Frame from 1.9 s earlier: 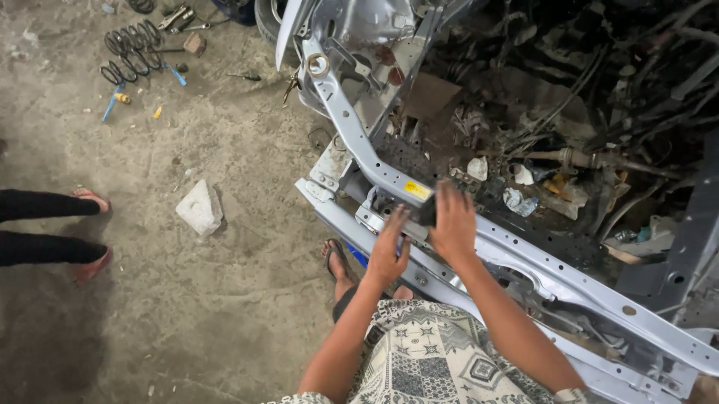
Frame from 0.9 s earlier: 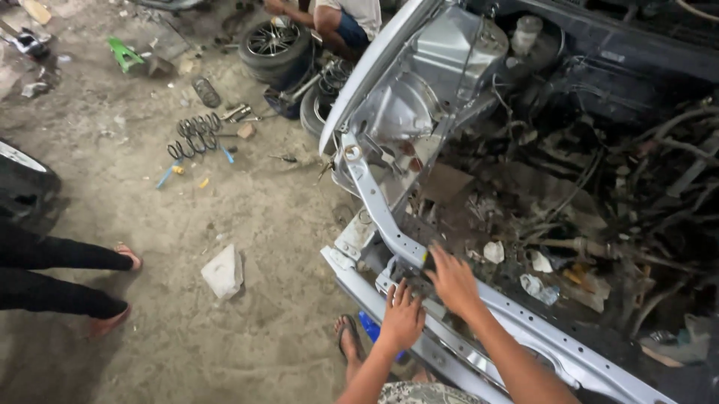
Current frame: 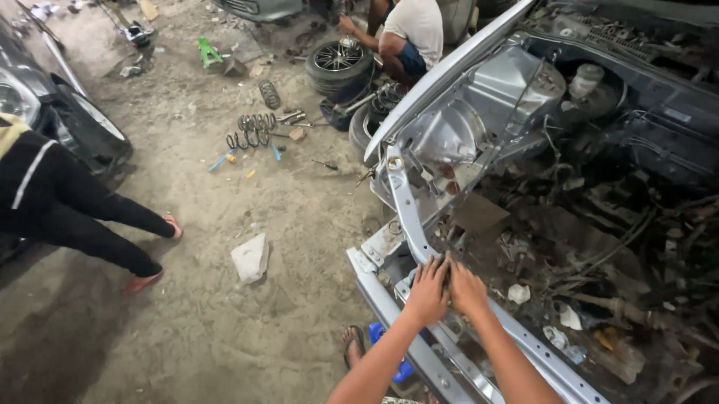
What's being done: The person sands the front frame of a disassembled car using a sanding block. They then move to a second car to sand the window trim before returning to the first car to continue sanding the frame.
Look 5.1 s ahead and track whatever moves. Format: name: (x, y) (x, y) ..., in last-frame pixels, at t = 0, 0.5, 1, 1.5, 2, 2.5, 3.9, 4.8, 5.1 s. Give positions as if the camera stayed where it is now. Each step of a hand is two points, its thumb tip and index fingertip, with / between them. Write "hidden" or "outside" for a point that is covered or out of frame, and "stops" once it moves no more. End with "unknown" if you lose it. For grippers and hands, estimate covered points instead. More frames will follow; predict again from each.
black piece of sandpaper: (446, 270) (469, 283) (480, 292) (474, 286) (470, 290) (465, 285) (457, 283) (467, 288) (505, 310)
left hand: (447, 288)/(449, 261) (464, 289)/(454, 261) (478, 303)/(466, 266) (460, 297)/(468, 273) (444, 287)/(458, 263) (442, 284)/(455, 259) (442, 286)/(453, 261) stops
right hand: (450, 277)/(449, 256) (472, 283)/(480, 271) (483, 281)/(495, 278) (469, 281)/(492, 283) (461, 285)/(498, 286) (444, 281)/(480, 277) (428, 293)/(457, 274) (455, 286)/(485, 281) (491, 319)/(499, 302)

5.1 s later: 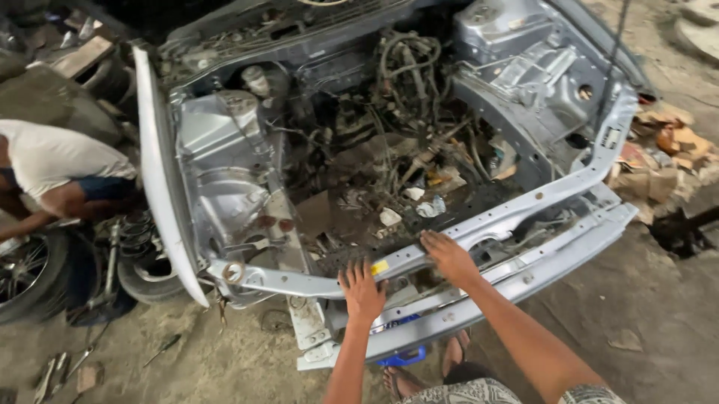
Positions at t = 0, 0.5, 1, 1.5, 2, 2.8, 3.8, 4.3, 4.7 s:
black piece of sandpaper: (427, 238) (593, 271) outside outside outside outside hidden hidden hidden
left hand: (387, 281)/(367, 262) (572, 280)/(570, 260) outside outside outside outside outside outside outside
right hand: (430, 252)/(420, 239) (622, 278)/(620, 276) outside outside outside outside unknown

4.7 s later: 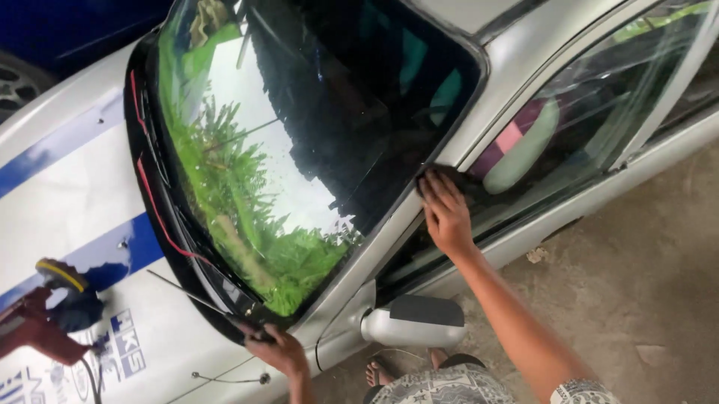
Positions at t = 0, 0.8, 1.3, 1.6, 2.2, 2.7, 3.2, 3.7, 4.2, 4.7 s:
black piece of sandpaper: (445, 182) (482, 143) (533, 144) (500, 102) (497, 88) (505, 111) (564, 195) (618, 222) (597, 212) (537, 78)
long screwdriver with red-black handle: (219, 311) (475, 99) (509, 87) (574, 71) (542, 68) (571, 107) (573, 159) (586, 210) (617, 192) (591, 148)
left hand: (265, 329)/(258, 330) (476, 172)/(463, 153) (562, 164)/(527, 121) (491, 140)/(507, 101) (493, 112)/(501, 62) (502, 132)/(520, 88) (563, 191)/(561, 176) (631, 211)/(638, 213) (610, 213)/(576, 196) (534, 103)/(554, 58)
right hand: (422, 200)/(420, 181) (475, 157)/(471, 136) (532, 138)/(513, 136) (548, 101)/(523, 108) (522, 127)/(515, 123) (556, 159)/(559, 163) (593, 191)/(572, 194) (614, 237)/(596, 231) (638, 216)/(619, 210) (603, 178)/(597, 186)

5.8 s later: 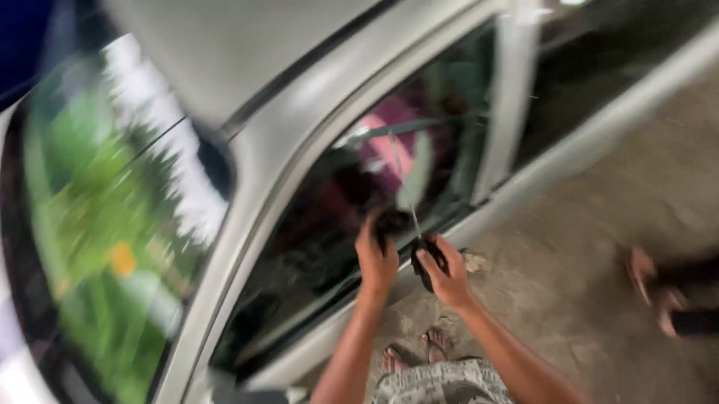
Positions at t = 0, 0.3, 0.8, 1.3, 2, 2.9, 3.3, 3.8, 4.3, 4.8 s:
black piece of sandpaper: (389, 223) (533, 294) outside outside outside outside outside outside outside outside
long screwdriver with red-black handle: (415, 219) (595, 296) outside outside outside outside outside outside hidden hidden
left hand: (382, 228)/(385, 205) (521, 292)/(527, 275) outside outside outside outside outside outside outside outside
right hand: (423, 251)/(417, 254) (576, 336)/(570, 333) outside outside outside outside unknown

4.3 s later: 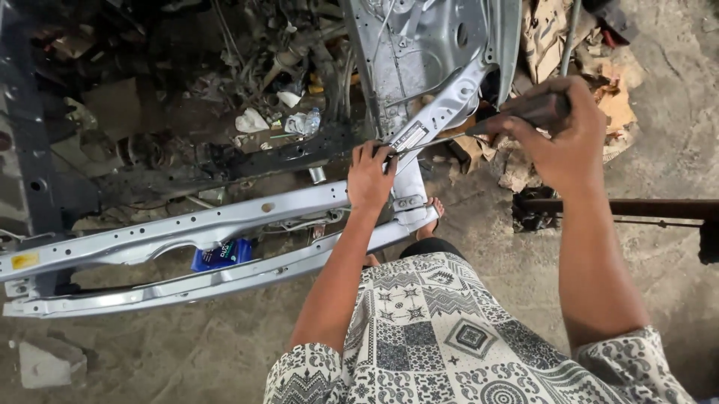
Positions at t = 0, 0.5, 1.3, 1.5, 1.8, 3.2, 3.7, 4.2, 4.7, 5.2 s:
black piece of sandpaper: (385, 157) (387, 157) (387, 161) (387, 159) (388, 160) (389, 159) (390, 160) (423, 134) stops
long screwdriver with red-black handle: (466, 132) (446, 127) (430, 130) (434, 128) (432, 131) (434, 132) (447, 137) (517, 87) (522, 72) (522, 71)
left hand: (394, 159)/(390, 153) (392, 160)/(388, 153) (392, 161)/(386, 155) (394, 161)/(387, 155) (394, 160)/(388, 153) (394, 159)/(389, 154) (394, 157)/(393, 155) (427, 131)/(427, 128) (434, 127)/(431, 125) (435, 128)/(425, 124)
right hand: (510, 120)/(535, 97) (488, 117)/(504, 80) (469, 114)/(489, 73) (468, 117)/(465, 65) (459, 122)/(477, 89) (457, 150)/(464, 67) (480, 141)/(486, 95) (550, 81)/(551, 41) (540, 67)/(544, 25) (542, 58)/(534, 20)

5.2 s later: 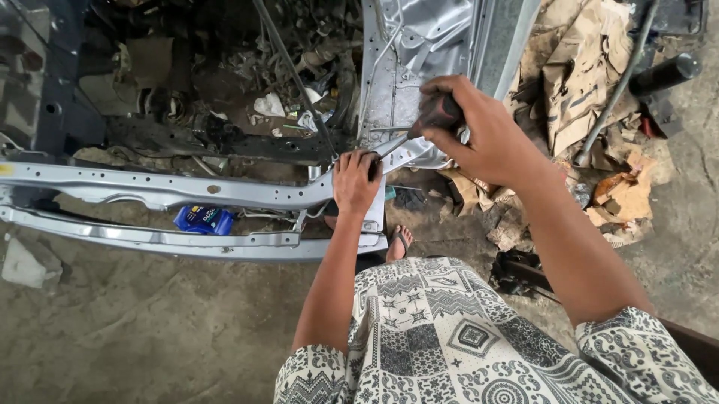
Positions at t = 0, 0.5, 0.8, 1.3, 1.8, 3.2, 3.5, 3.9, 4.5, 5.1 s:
right hand: (427, 131)/(427, 94) (448, 118)/(411, 83) (429, 127)/(419, 67) (437, 132)/(405, 92) (427, 118)/(424, 90) (443, 133)/(435, 87) (422, 150)/(438, 89) (427, 146)/(430, 83) (428, 148)/(443, 110) (442, 136)/(427, 97)

